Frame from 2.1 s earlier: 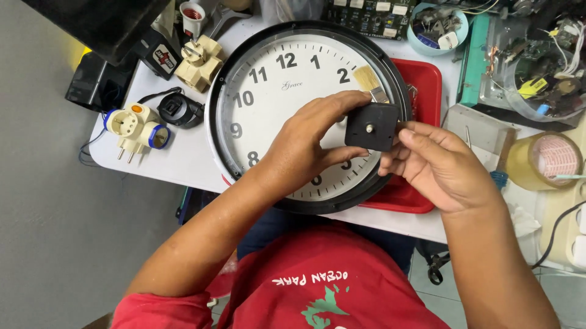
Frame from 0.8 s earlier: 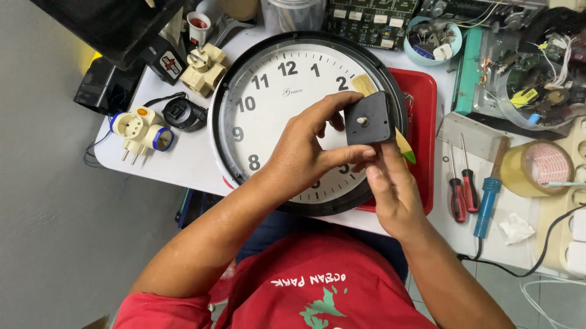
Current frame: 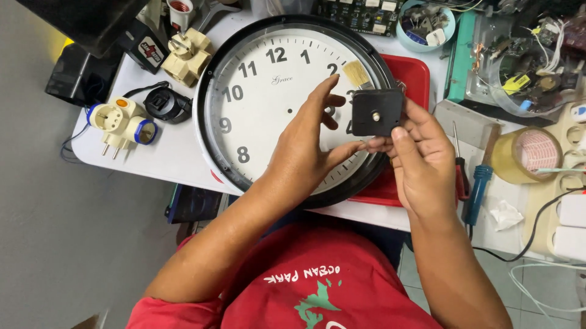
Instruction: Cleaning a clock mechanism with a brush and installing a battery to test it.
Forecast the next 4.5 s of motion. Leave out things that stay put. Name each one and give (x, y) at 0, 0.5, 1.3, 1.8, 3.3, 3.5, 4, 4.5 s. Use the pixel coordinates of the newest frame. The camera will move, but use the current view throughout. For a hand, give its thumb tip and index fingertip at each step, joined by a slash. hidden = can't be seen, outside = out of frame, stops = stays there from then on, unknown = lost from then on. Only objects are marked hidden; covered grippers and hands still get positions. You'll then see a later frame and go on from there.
black square clock mechanism: (377, 112) (432, 116) (369, 132) (366, 129) (360, 137) (361, 135) (366, 130) (356, 127)
left hand: (363, 147)/(333, 79) (352, 153)/(349, 125) (349, 139)/(354, 110) (347, 140)/(349, 112) (357, 144)/(359, 123) (358, 147)/(358, 125) (362, 148)/(358, 124) (350, 140)/(342, 107)
right hand: (396, 130)/(399, 99) (446, 133)/(455, 109) (383, 154)/(373, 145) (386, 147)/(382, 141) (371, 157)/(379, 138) (377, 154)/(384, 133) (388, 152)/(393, 126) (363, 156)/(381, 131)

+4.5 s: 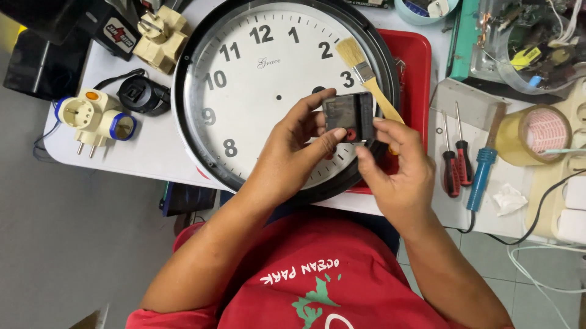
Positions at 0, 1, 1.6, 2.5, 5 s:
black square clock mechanism: (349, 117) (342, 117) (311, 116) (320, 148) (273, 113)
left hand: (343, 132)/(334, 95) (344, 129)/(342, 111) (306, 120)/(311, 108) (323, 152)/(321, 150) (275, 120)/(278, 110)
right hand: (358, 148)/(377, 121) (355, 156)/(371, 126) (364, 174)/(364, 160) (445, 105)/(443, 96) unknown

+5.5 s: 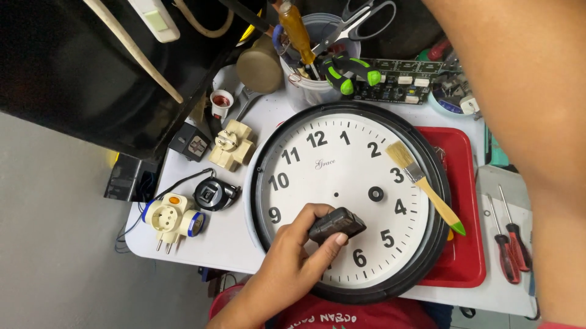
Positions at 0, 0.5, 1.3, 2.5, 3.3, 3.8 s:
black square clock mechanism: (337, 226) (355, 203) (387, 225) (395, 233) (393, 229) (387, 226)
silver Energizer AA battery: hidden hidden (458, 220) (411, 239) (409, 237) (482, 251)
left hand: (343, 236)/(338, 224) (348, 216)/(359, 191) (383, 238)/(386, 216) (397, 250)/(395, 224) (394, 241)/(390, 215) (387, 244)/(386, 216)

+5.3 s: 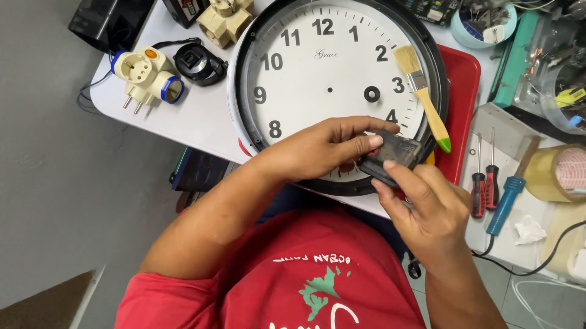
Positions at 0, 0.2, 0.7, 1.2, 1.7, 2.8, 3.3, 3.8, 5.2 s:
black square clock mechanism: (391, 157) (393, 156) (397, 153) (397, 151) (391, 153) (385, 153) (386, 153) (391, 153) (387, 133)
silver Energizer AA battery: hidden hidden (410, 198) (413, 191) hidden (405, 200) (402, 200) (400, 199) (412, 157)
left hand: (377, 140)/(401, 132) (375, 135)/(383, 140) (366, 143)/(385, 131) (392, 178)/(393, 124) (392, 181)/(388, 136) (393, 185)/(381, 143) (392, 185)/(382, 141) (386, 182)/(390, 134) (374, 153)/(381, 99)
right hand: (377, 180)/(391, 165) (376, 176)/(386, 165) (384, 176)/(399, 165) (394, 178)/(401, 168) (388, 170)/(390, 164) (384, 174)/(389, 165) (384, 174)/(388, 164) (379, 175)/(391, 164) (409, 171)/(419, 143)

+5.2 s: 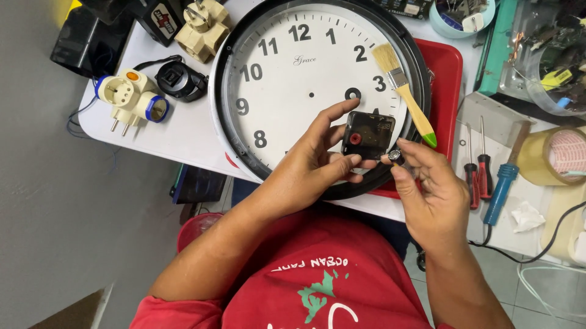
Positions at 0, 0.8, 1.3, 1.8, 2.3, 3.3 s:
black square clock mechanism: (368, 135) (370, 139) (371, 141) (372, 143) (372, 143) (375, 149)
silver Energizer AA battery: (396, 156) (413, 153) (409, 158) (384, 160) (383, 159) (378, 166)
left hand: (357, 157)/(359, 102) (363, 168)/(363, 106) (366, 171)/(362, 118) (368, 176)/(363, 122) stops
right hand: (395, 171)/(403, 142) (420, 161)/(411, 127) (427, 155)/(431, 151) (396, 158)/(409, 152) (407, 151)/(406, 155) (406, 165)/(378, 156)

